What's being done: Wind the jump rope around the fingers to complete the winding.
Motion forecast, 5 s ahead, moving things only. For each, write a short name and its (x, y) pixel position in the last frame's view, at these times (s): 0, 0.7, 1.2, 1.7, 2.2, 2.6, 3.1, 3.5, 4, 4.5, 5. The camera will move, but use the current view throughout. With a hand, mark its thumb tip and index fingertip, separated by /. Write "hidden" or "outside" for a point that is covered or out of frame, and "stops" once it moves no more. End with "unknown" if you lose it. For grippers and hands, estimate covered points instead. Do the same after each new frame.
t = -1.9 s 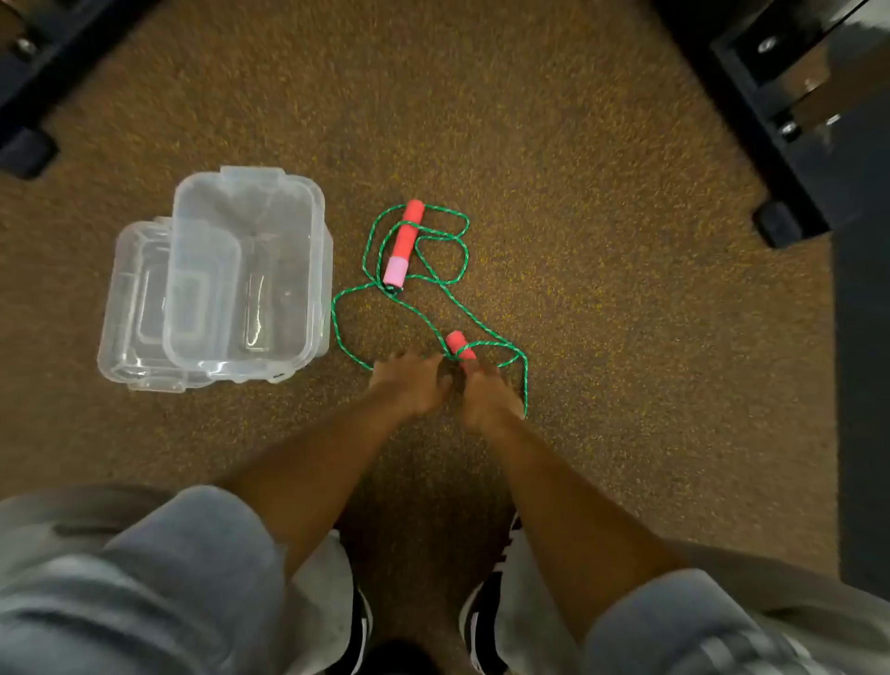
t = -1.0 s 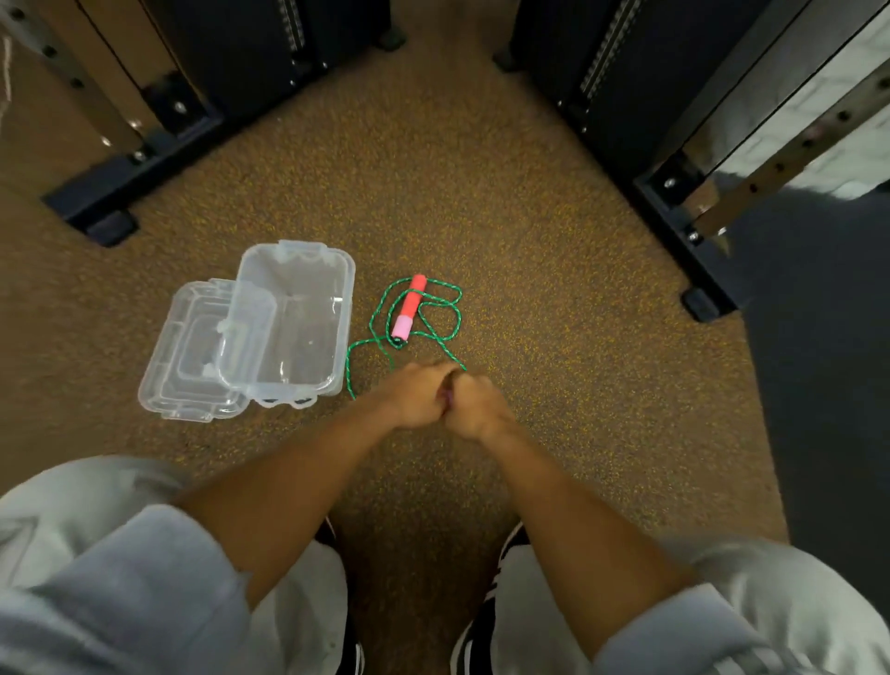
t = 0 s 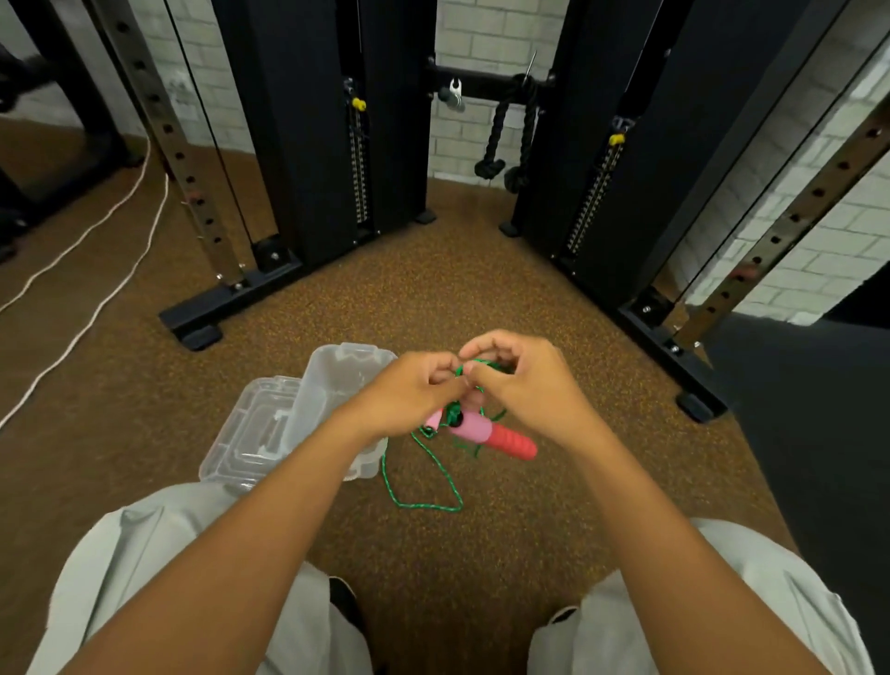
green jump rope with pink and red handles: (453, 418) (460, 428) (418, 411) (423, 395) (432, 407) (433, 406) (423, 385) (430, 386) (438, 397) (428, 390) (411, 383)
left hand: (469, 383)/(474, 390) (474, 377)/(478, 317) (428, 311)/(428, 274) (429, 305)/(422, 247) (455, 328)/(464, 282) (468, 367)/(481, 297) (435, 318)/(421, 258) (443, 327)/(427, 270) (459, 346)/(483, 315) (434, 317)/(433, 274) (399, 295)/(391, 260)
right hand: (469, 370)/(463, 362) (477, 352)/(471, 345) (468, 374)/(467, 375) (450, 394)/(449, 389) (462, 357)/(452, 344) (470, 356)/(471, 346) (457, 375)/(448, 379) (430, 400)/(448, 429) (472, 359)/(473, 359) (460, 377)/(447, 357) (415, 407)/(441, 431)

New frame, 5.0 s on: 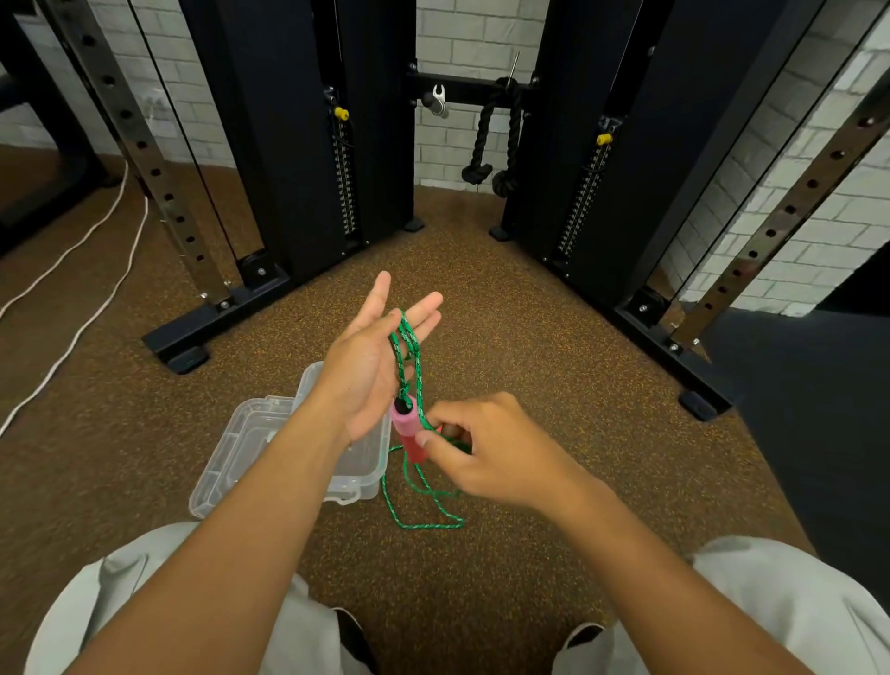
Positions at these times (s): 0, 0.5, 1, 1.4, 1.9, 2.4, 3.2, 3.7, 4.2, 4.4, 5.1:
green jump rope with pink and red handles: (412, 404) (451, 419) (443, 409) (423, 395) (433, 406) (456, 413) (429, 387) (458, 418) (472, 422) (463, 410) (428, 374)
left hand: (394, 310)/(383, 273) (445, 313)/(478, 311) (407, 285)/(461, 274) (376, 273)/(412, 243) (424, 300)/(457, 279) (428, 300)/(482, 301) (390, 284)/(410, 261) (451, 324)/(467, 308) (435, 301)/(495, 311) (398, 288)/(482, 298) (378, 275)/(419, 260)
right hand: (418, 431)/(447, 455) (491, 349)/(486, 369) (493, 363)/(473, 380) (452, 417)/(437, 392) (456, 386)/(463, 412) (506, 348)/(495, 353) (443, 427)/(446, 454) (489, 398)/(487, 407) (508, 379)/(505, 379) (508, 376)/(499, 379) (455, 404)/(476, 429)

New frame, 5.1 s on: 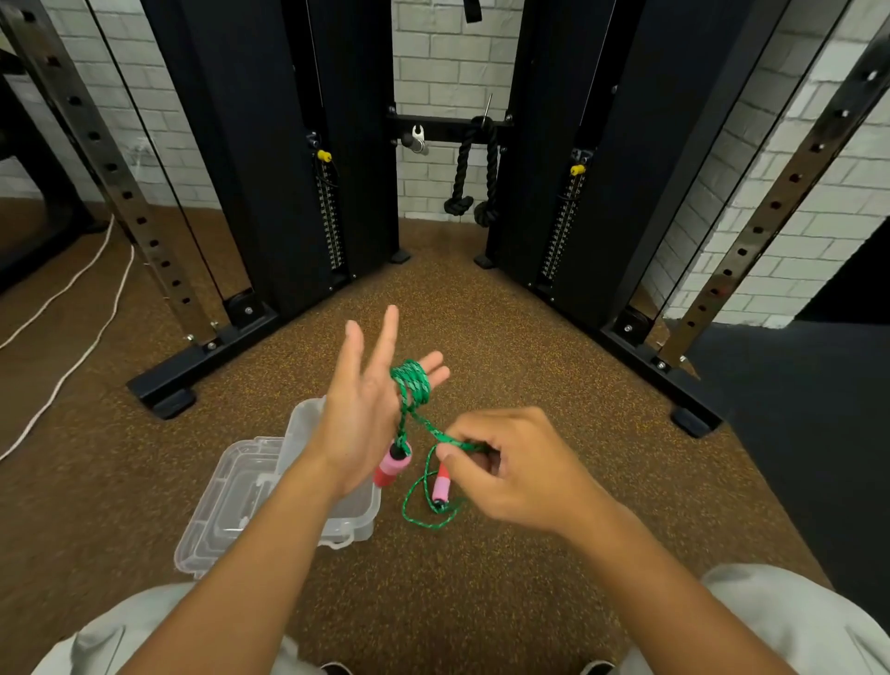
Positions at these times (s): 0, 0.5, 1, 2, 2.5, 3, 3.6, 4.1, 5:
green jump rope with pink and red handles: (413, 415) (461, 456) (427, 412) (445, 446) (462, 469) (431, 420) (401, 404) (446, 463) (429, 413)
left hand: (359, 320)/(400, 300) (415, 348)/(473, 352) (337, 315)/(399, 304) (419, 346)/(451, 322) (438, 355)/(490, 344) (352, 320)/(402, 300) (337, 314)/(369, 285) (422, 363)/(460, 361) (337, 315)/(406, 303)
right hand: (441, 444)/(465, 468) (479, 397)/(476, 405) (456, 422)/(448, 451) (459, 423)/(481, 447) (476, 414)/(477, 407) (445, 437)/(437, 442) (447, 422)/(440, 449) (458, 421)/(451, 425) (462, 414)/(451, 440)

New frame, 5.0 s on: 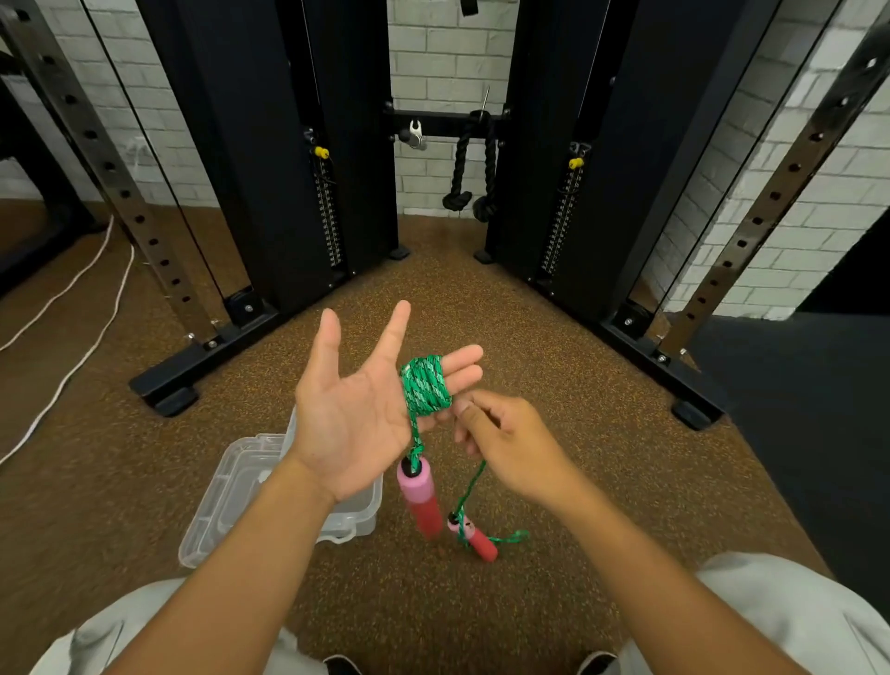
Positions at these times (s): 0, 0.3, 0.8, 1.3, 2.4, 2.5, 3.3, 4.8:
green jump rope with pink and red handles: (427, 406) (387, 387) (417, 414) (448, 434) (432, 421) (440, 426) (453, 447) (464, 443)
left hand: (334, 309)/(404, 297) (312, 303)/(339, 273) (374, 320)/(406, 302) (379, 326)/(447, 313) (391, 335)/(426, 313) (400, 342)/(440, 319) (378, 327)/(464, 333) (406, 345)/(478, 329)
right hand: (460, 407)/(450, 433) (431, 467)/(426, 441) (458, 395)/(446, 388) (481, 392)/(466, 394) (451, 398)/(445, 406) (462, 389)/(457, 399) (479, 402)/(470, 403) (489, 386)/(482, 398)

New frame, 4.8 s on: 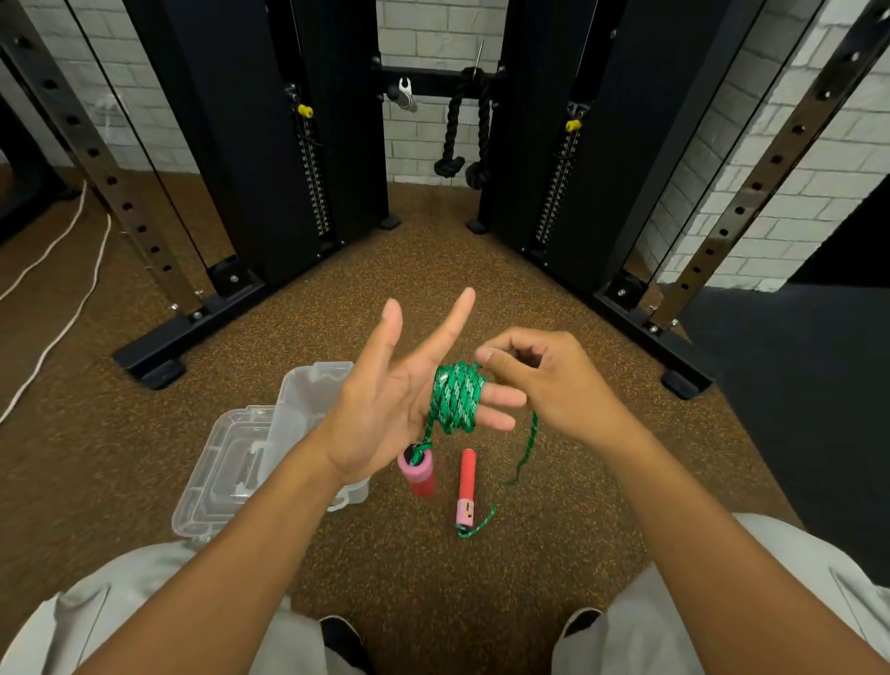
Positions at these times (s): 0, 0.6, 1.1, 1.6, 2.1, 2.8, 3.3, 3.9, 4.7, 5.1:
green jump rope with pink and red handles: (455, 408) (395, 357) (446, 404) (453, 399) (426, 376) (418, 368) (451, 416) (430, 370) (426, 378) (451, 407)
left hand: (393, 306)/(469, 292) (317, 275)/(357, 249) (409, 316)/(440, 292) (384, 296)/(455, 279) (347, 290)/(398, 266) (364, 288)/(390, 264) (409, 308)/(476, 309) (352, 287)/(410, 262) (390, 304)/(418, 275) (414, 312)/(473, 296)
right hand: (480, 351)/(474, 363) (431, 403)/(435, 420) (467, 374)/(466, 389) (482, 354)/(476, 357) (440, 395)/(431, 420) (463, 403)/(464, 426) (479, 365)/(472, 368) (457, 387)/(437, 394) (448, 395)/(453, 418) (478, 362)/(477, 368)

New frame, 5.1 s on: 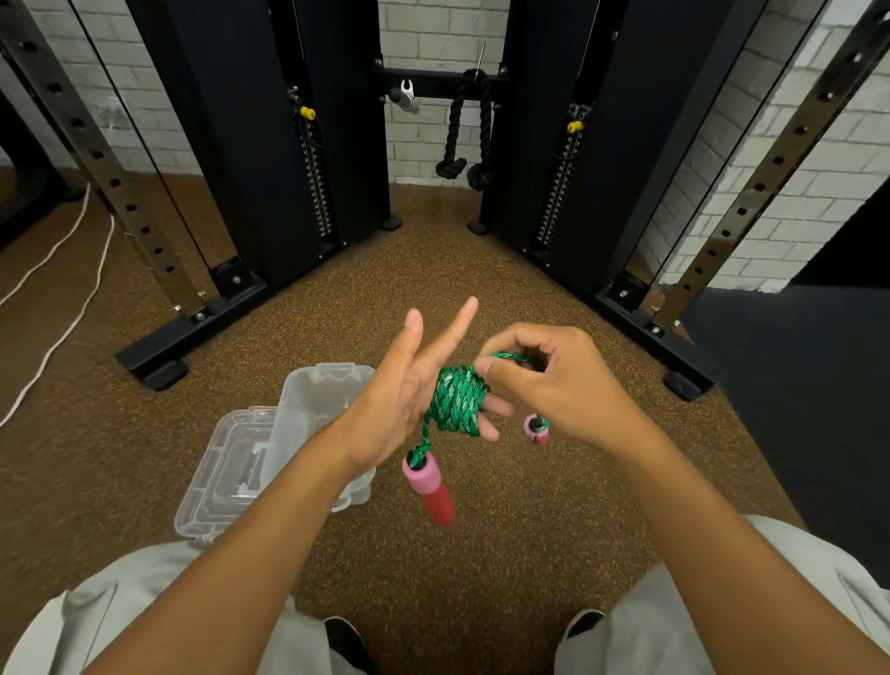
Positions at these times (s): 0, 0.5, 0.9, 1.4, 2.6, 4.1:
green jump rope with pink and red handles: (455, 408) (427, 360) (395, 350) (431, 411) (429, 369) (449, 386)
left hand: (418, 312)/(476, 297) (330, 283)/(397, 253) (330, 280)/(371, 253) (405, 314)/(450, 311) (357, 286)/(404, 274) (437, 325)/(465, 294)
right hand: (481, 363)/(480, 368) (456, 384)/(438, 388) (432, 411)/(449, 438) (468, 369)/(464, 392) (436, 407)/(429, 406) (424, 411)/(429, 359)

